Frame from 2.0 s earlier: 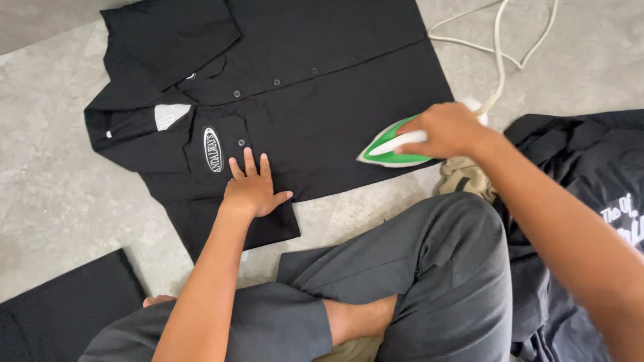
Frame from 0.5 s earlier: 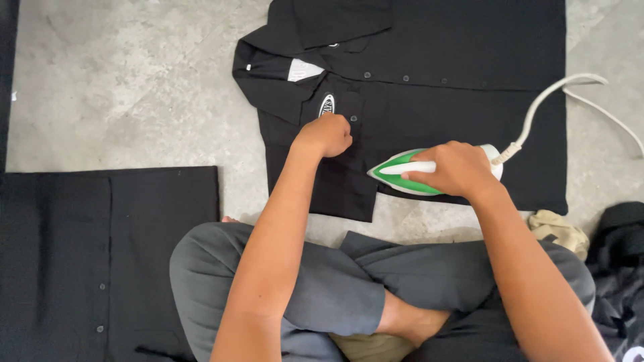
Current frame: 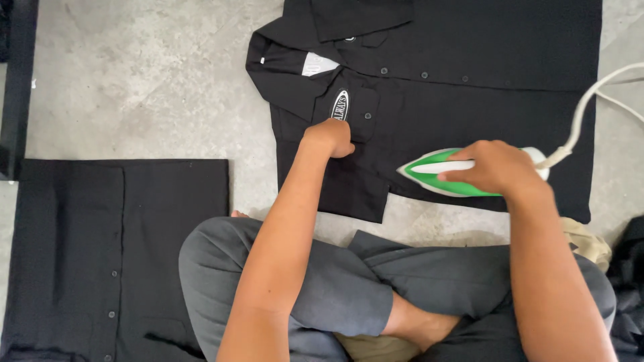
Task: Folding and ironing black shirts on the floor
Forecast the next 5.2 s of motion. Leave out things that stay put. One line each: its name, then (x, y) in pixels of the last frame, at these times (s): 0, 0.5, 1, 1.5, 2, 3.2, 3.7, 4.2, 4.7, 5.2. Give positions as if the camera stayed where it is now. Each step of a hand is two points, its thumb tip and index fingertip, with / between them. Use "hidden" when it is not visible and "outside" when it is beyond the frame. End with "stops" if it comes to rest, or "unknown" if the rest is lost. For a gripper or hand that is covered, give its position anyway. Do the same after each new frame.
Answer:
green and white iron: (468, 172) (461, 165) (473, 176) (481, 144) (457, 124) (488, 117) (486, 114) (474, 107) (514, 136) (523, 133)
left hand: (344, 148)/(336, 144) (343, 149)/(337, 148) (352, 158)/(344, 153) (389, 196)/(376, 189) (387, 191)/(373, 185) (393, 186)/(388, 181) (394, 187)/(389, 180) (392, 186)/(387, 181) (395, 187)/(392, 183) (397, 188)/(392, 183)
right hand: (444, 180)/(456, 166) (432, 161)/(449, 152) (449, 187)/(460, 171) (463, 134)/(483, 122) (438, 102)/(452, 100) (472, 89)/(485, 85) (473, 86)/(486, 84) (462, 82)/(477, 79) (503, 108)/(514, 106) (516, 101)/(526, 101)

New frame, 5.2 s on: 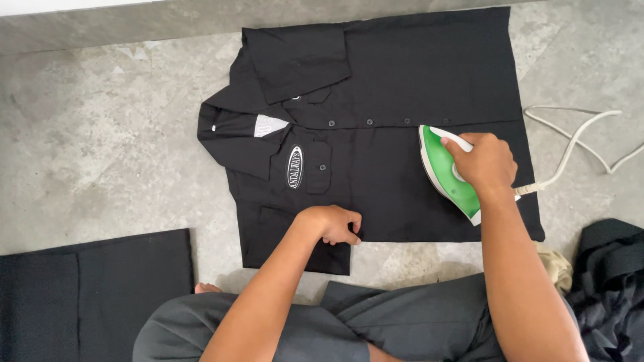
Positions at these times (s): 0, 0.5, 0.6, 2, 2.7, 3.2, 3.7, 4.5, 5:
green and white iron: (461, 173) (453, 167) (453, 167) (456, 163) (458, 163) (460, 163) (448, 166) (430, 171) (416, 166)
right hand: (447, 146)/(457, 143) (439, 138)/(452, 137) (439, 138)/(450, 137) (443, 134)/(458, 134) (448, 133)/(464, 132) (451, 131)/(465, 135) (435, 139)/(444, 140) (419, 150)/(422, 141) (405, 144)/(410, 136)

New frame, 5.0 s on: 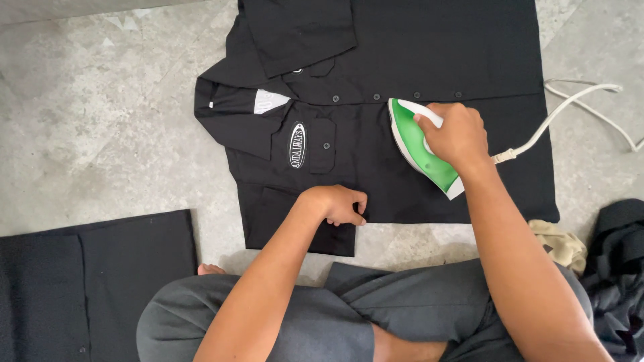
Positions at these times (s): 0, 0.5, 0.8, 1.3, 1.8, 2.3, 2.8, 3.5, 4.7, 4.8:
green and white iron: (432, 146) (428, 142) (422, 142) (424, 142) (434, 144) (419, 152) (417, 152) (410, 151) (387, 154) (385, 153)
right hand: (422, 122)/(427, 113) (416, 117)/(427, 109) (411, 114)/(420, 107) (414, 114)/(422, 105) (426, 115)/(435, 111) (409, 125)/(416, 120) (406, 125)/(412, 118) (398, 125)/(405, 115) (375, 124)/(385, 118) (374, 124)/(382, 118)

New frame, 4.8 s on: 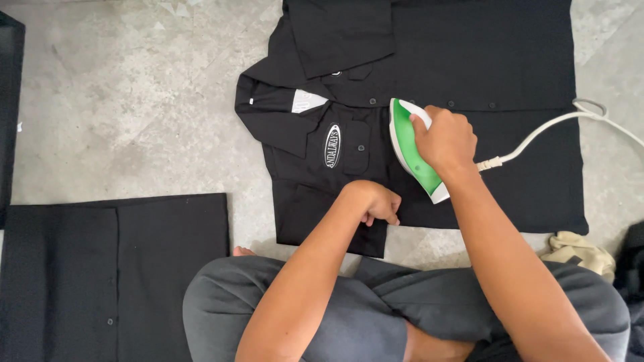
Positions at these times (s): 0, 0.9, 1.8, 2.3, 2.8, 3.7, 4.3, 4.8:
green and white iron: (424, 150) (421, 148) (428, 147) (426, 164) (417, 157) (405, 150) (403, 145) (396, 139)
left hand: (393, 223)/(385, 217) (393, 224)/(386, 218) (393, 223)/(387, 218) (392, 223)/(385, 218) (394, 223)/(388, 217) (320, 103)/(316, 103) (321, 101)/(317, 92) (323, 99)/(326, 95)
right hand: (416, 122)/(423, 118) (414, 119)/(425, 112) (418, 119)/(421, 114) (413, 139)/(415, 131) (400, 124)/(403, 123) (392, 127)/(397, 117) (388, 120)/(393, 114) (383, 113)/(386, 111)

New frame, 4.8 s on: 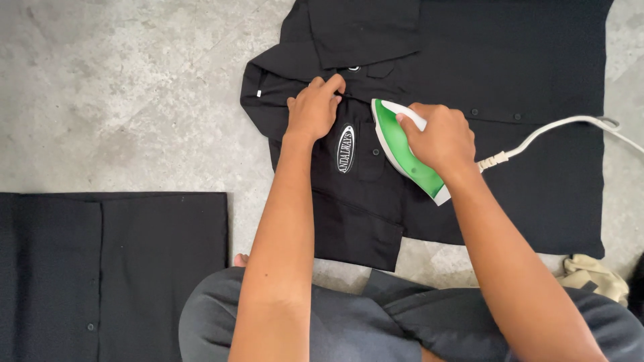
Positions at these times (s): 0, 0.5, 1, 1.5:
green and white iron: (416, 150) (415, 151) (426, 153) (436, 150)
left hand: (337, 99)/(341, 96) (342, 109)/(330, 91) (338, 110)/(331, 106) (359, 134)/(337, 104)
right hand: (405, 121)/(407, 118) (401, 125)/(404, 120) (414, 122)/(414, 118) (420, 118)/(425, 112)

